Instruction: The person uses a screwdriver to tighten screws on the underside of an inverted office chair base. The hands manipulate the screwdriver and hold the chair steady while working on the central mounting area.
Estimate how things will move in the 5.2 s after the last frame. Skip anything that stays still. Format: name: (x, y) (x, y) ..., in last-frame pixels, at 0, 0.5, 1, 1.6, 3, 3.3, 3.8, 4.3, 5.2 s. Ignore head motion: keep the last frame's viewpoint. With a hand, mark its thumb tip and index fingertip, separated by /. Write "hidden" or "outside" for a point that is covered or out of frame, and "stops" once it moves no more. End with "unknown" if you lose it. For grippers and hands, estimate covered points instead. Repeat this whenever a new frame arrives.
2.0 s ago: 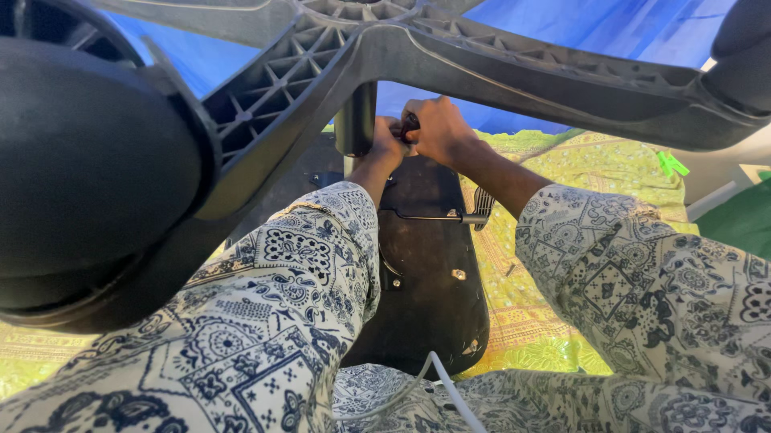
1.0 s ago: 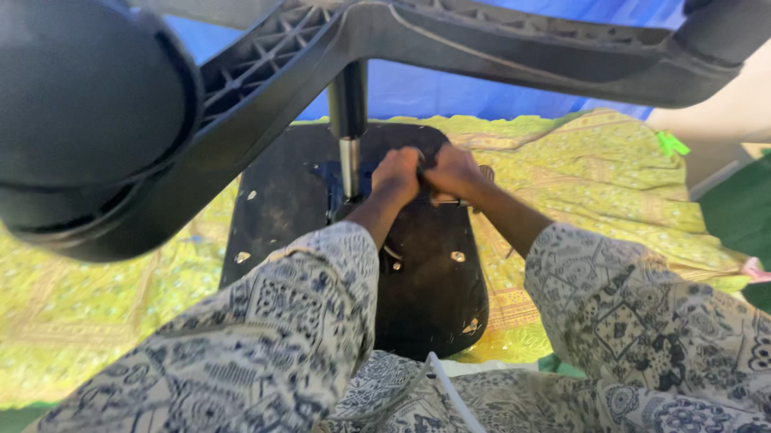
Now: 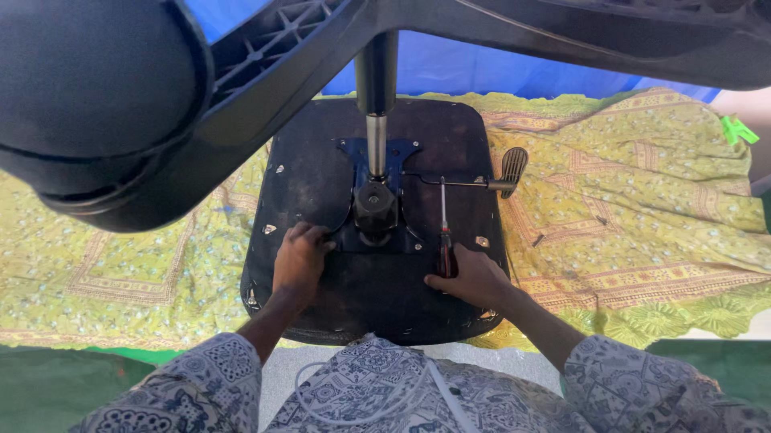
screwdriver with dark red handle: (446, 233) (444, 263) (465, 254) (481, 164) (395, 142) (373, 124) (347, 112) (346, 94) (377, 254)
small metal screw: hidden hidden hidden hidden (335, 243) (344, 248) (348, 258) (352, 265) (356, 190)
black star-shaped chair base with casters: (378, 4) (378, 4) (378, 4) (390, 16) (391, 28) (384, 22) (388, 28) (399, 28) (431, 18)
left hand: (330, 244)/(326, 231) (331, 250)/(323, 238) (329, 237)/(326, 240) (339, 235)/(340, 230) (348, 244)/(351, 250) (352, 248)/(356, 251) (352, 264)/(354, 254) (349, 258)/(353, 253) (353, 186)/(353, 185)
right hand: (427, 282)/(455, 270) (436, 295)/(462, 288) (442, 268)/(460, 288) (469, 146)/(438, 178) (339, 123)/(345, 134) (308, 107)/(326, 112) (274, 97)/(309, 97) (281, 86)/(306, 87) (385, 292)/(394, 251)

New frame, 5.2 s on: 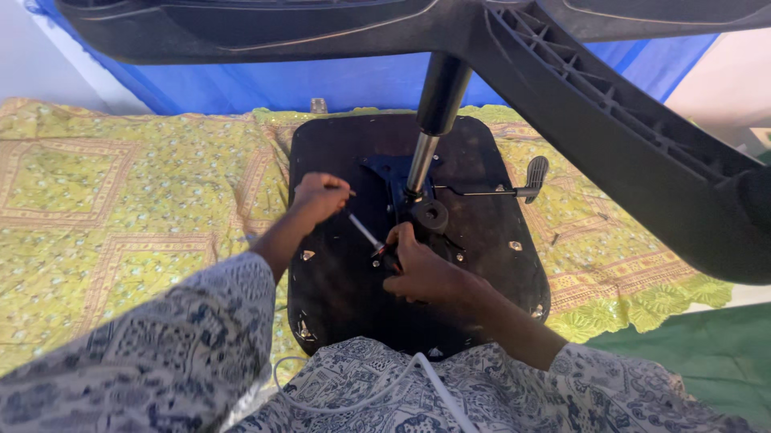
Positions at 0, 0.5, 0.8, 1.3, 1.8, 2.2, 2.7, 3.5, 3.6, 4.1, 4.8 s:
screwdriver with dark red handle: (381, 249) (374, 263) (375, 263) (374, 265) (374, 264) (374, 262) (384, 253) stops
small metal screw: (351, 194) (355, 149) (356, 157) (351, 161) (353, 158) (354, 155) (357, 152) (350, 155) (350, 156) (346, 158) hidden
left hand: (347, 191)/(346, 190) (353, 148)/(353, 141) (350, 161)/(349, 146) (350, 160)/(343, 155) (342, 155)/(344, 155) (351, 152)/(355, 146) (355, 156)/(352, 147) (346, 146)/(352, 154) (343, 149)/(345, 149) (344, 156)/(342, 154) (346, 159)/(345, 153)
right hand: (391, 285)/(395, 246) (392, 290)/(392, 250) (393, 292)/(392, 252) (393, 294)/(392, 252) (392, 293)/(393, 249) (393, 292)/(394, 248) (393, 268)/(398, 240) (396, 264)/(401, 242) stops

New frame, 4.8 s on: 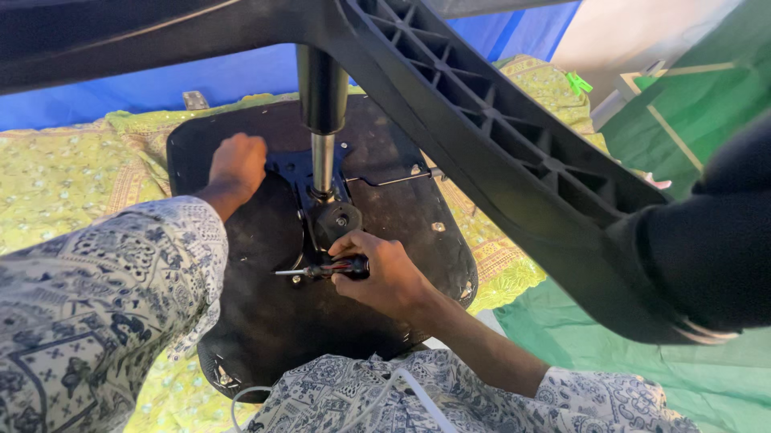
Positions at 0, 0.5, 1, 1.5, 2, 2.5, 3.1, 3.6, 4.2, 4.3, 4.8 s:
screwdriver with dark red handle: (323, 269) (316, 270) (321, 267) (321, 263) (312, 189) (286, 152) (271, 147) (261, 138) stops
left hand: (261, 164)/(258, 158) (265, 156)/(266, 158) (271, 159)/(260, 153) (268, 159)/(259, 153) (271, 162)/(263, 155) (269, 159)/(269, 150) (278, 170)/(266, 151) (276, 184)/(269, 150) stops
right hand: (334, 279)/(335, 251) (329, 279)/(331, 252) (331, 278)/(332, 249) (326, 276)/(330, 248) (315, 204)/(321, 176) (282, 161)/(293, 138) (262, 152)/(275, 127) (260, 131)/(266, 116) (259, 125)/(274, 108) (260, 123)/(274, 107) (253, 119)/(269, 104)

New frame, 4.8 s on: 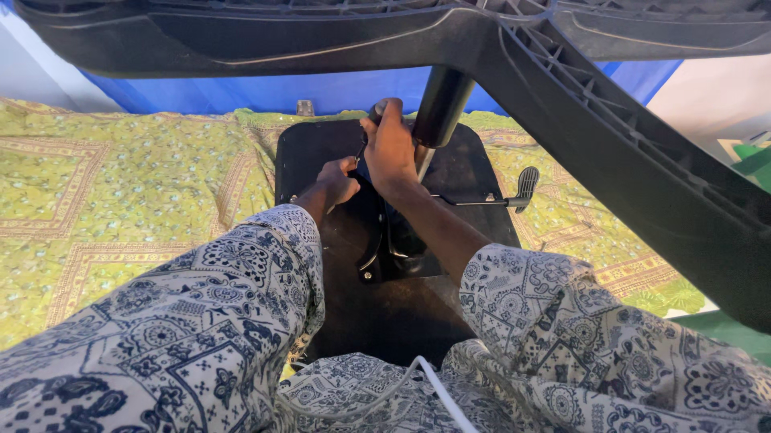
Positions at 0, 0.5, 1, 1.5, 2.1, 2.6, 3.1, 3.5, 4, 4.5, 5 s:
screwdriver with dark red handle: (369, 132) (358, 117) (363, 117) (362, 116) (360, 109) (361, 109) (356, 113) (360, 111) (359, 112) (359, 112) (349, 113)
left hand: (357, 187)/(354, 157) (354, 185)/(355, 159) (363, 144)/(343, 138) (353, 171)/(348, 156) (350, 154)/(351, 147) (361, 151)/(349, 138) (349, 154)/(347, 142) (352, 158)/(353, 143) (351, 157)/(347, 147) (349, 165)/(347, 141) (347, 163)/(353, 141)
right hand: (365, 119)/(381, 109) (350, 110)/(354, 79) (350, 105)/(367, 81) (354, 101)/(371, 79) (353, 101)/(363, 75) (352, 97)/(362, 75) (347, 106)/(354, 79) (353, 89)/(362, 72) (352, 94)/(365, 79) (348, 96)/(358, 72) (335, 99)/(346, 79)

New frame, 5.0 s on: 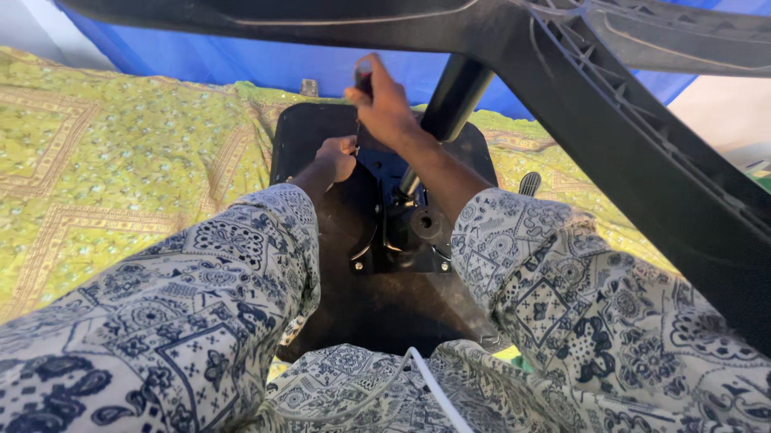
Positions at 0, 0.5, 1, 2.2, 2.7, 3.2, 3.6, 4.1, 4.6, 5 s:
screwdriver with dark red handle: (360, 106) (370, 110) (364, 106) (365, 109) (372, 105) stops
left hand: (352, 158)/(360, 136) (368, 138)/(358, 120) (371, 124)/(366, 119) (369, 124)/(365, 117) (374, 122)/(362, 109) (374, 115)/(367, 103) stops
right hand: (348, 91)/(360, 72) (358, 94)/(381, 80) (362, 92)/(368, 61) (365, 95)/(369, 61) (368, 95)/(380, 68) (366, 102)/(379, 74) (365, 101)/(380, 79) (371, 95)/(375, 66) (368, 99)/(388, 76) (375, 99)/(388, 76)

